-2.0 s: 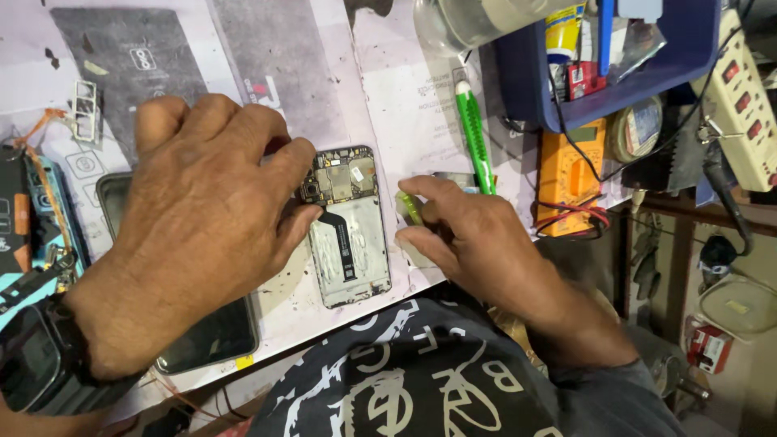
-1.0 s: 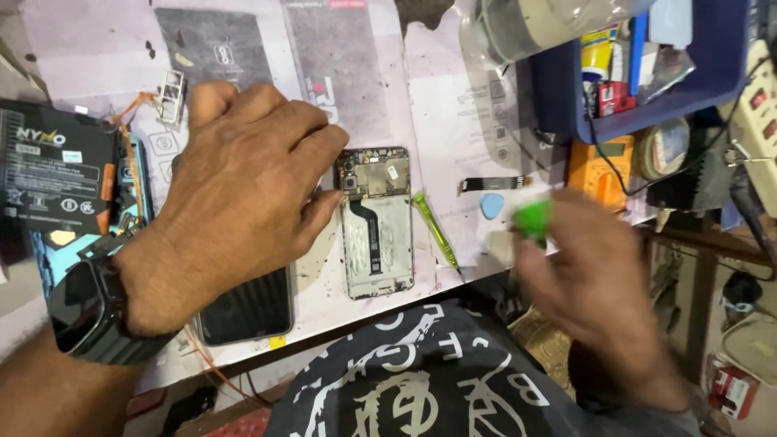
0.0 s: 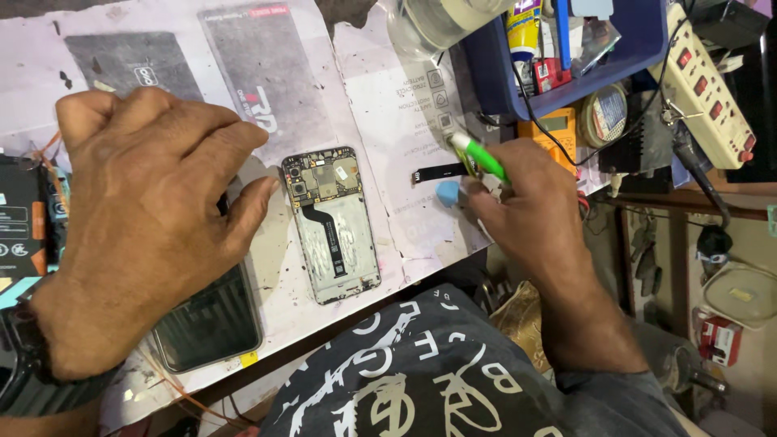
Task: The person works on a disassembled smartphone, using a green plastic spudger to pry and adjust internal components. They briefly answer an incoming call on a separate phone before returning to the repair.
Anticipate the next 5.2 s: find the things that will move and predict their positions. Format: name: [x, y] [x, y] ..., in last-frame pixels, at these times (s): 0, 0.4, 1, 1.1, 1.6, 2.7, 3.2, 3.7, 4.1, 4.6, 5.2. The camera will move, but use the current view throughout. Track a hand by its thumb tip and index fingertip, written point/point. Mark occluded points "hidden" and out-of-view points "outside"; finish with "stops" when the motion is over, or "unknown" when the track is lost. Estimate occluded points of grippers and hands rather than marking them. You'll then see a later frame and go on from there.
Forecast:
disassembled smartphone with exposed board: [330, 225] [330, 225] [330, 225] [330, 225] [320, 237] [342, 231] [319, 228] stops
green utility knife: [483, 158] [478, 154] [444, 149] [457, 153] [467, 209] [419, 169] [438, 166] [471, 237] [487, 228] [529, 199] [523, 209]
small yellow-green screwdriver: [467, 161] [469, 162] [462, 157] [461, 156] [454, 149] hidden hidden hidden hidden hidden hidden
left hand: [270, 182]/[259, 141] [274, 178]/[259, 140] [278, 185]/[267, 147] [277, 188]/[266, 150] [295, 253]/[272, 184] [315, 273]/[285, 156] [308, 242]/[321, 198] [301, 240]/[297, 199] [299, 245]/[305, 200] stops
right hand: [467, 184]/[476, 152] [471, 179]/[478, 146] [434, 161]/[443, 141] [441, 160]/[454, 140] [441, 197]/[417, 166] [370, 191]/[404, 149] [405, 181]/[420, 124] [421, 208]/[435, 185] [432, 206]/[430, 176] stops

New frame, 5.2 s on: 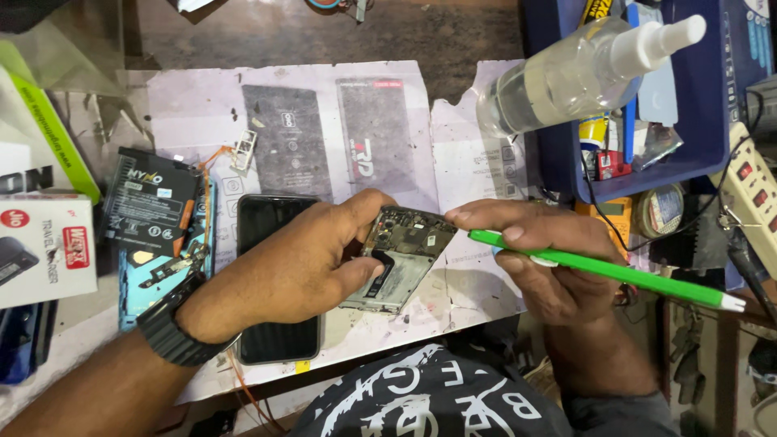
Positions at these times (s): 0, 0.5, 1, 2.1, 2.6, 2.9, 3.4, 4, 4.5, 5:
disassembled smartphone with exposed board: [401, 259] [397, 260] [396, 259] [395, 263] [388, 222] [388, 216] [393, 219] [389, 208] [383, 222] [382, 219]
green utility knife: [595, 267] [573, 176] [559, 208] [533, 160] [623, 253] [604, 248] [584, 257] [553, 297] [559, 199] [556, 196]
left hand: [379, 268]/[394, 230] [377, 268]/[394, 224] [374, 271]/[392, 225] [376, 271]/[390, 228] [372, 231]/[379, 154] [376, 236]/[377, 136] [379, 243]/[384, 137] [378, 233]/[373, 127] [375, 205]/[374, 130] [376, 195]/[371, 132]
right hand: [506, 255]/[514, 232] [522, 195]/[518, 181] [486, 217]/[492, 196] [483, 180]/[478, 166] [532, 221]/[569, 208] [506, 207]/[542, 193] [488, 206]/[519, 194] [469, 219]/[503, 216] [507, 192]/[517, 177] [504, 188]/[515, 171]

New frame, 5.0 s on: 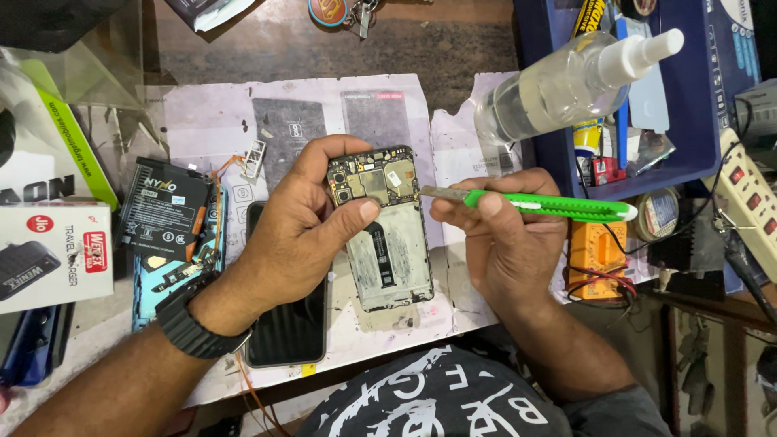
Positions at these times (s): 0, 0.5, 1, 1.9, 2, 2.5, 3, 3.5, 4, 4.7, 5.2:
disassembled smartphone with exposed board: [381, 228] [380, 228] [380, 223] [379, 229] [381, 232] [378, 236] [380, 242] [383, 242] [379, 241] [386, 251] [385, 255]
green utility knife: [537, 204] [510, 191] [494, 190] [523, 202] [525, 201] [505, 194] [504, 195] [557, 259] [505, 307] [519, 282] [490, 294]
left hand: [375, 207]/[371, 153] [373, 207]/[370, 154] [373, 207]/[368, 155] [376, 210]/[376, 156] [376, 210]/[376, 157] [373, 215]/[376, 162] [377, 219]/[380, 170] [373, 233]/[377, 166] [365, 239]/[376, 168] [354, 228]/[381, 168] [359, 231]/[385, 170]
right hand: [490, 199]/[498, 184] [485, 188]/[485, 180] [476, 186]/[476, 189] [486, 200]/[494, 181] [485, 201]/[492, 182] [484, 202]/[480, 187] [486, 205]/[480, 192] [495, 244]/[505, 228] [426, 270]/[446, 256] [432, 263]/[452, 243] [407, 283]/[422, 262]

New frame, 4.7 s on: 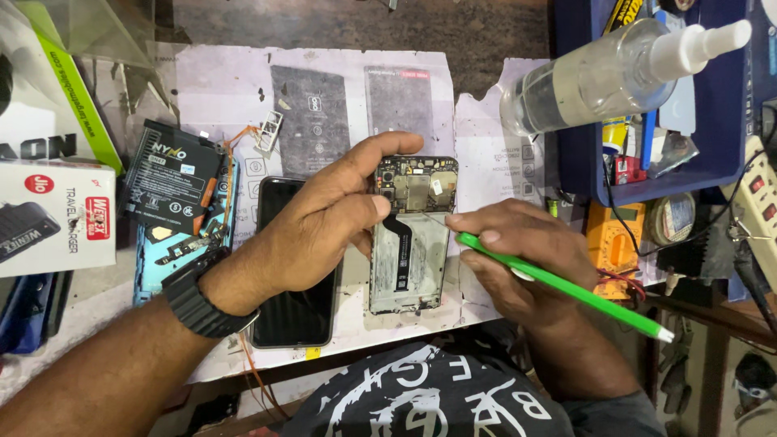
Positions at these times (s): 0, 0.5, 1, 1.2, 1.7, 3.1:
disassembled smartphone with exposed board: [412, 234] [409, 238] [416, 230] [417, 230] [423, 223] [427, 210]
green utility knife: [559, 283] [524, 292] [614, 263] [619, 255] [618, 264] [587, 261]
left hand: [380, 206]/[413, 141] [382, 210]/[417, 144] [381, 222]/[419, 148] [389, 224]/[427, 151] [394, 221]/[424, 154] [400, 216]/[420, 157]
right hand: [460, 251]/[489, 234] [431, 270]/[453, 251] [531, 239]/[548, 214] [538, 223]/[556, 201] [534, 216]/[561, 201] [509, 197]/[538, 191]

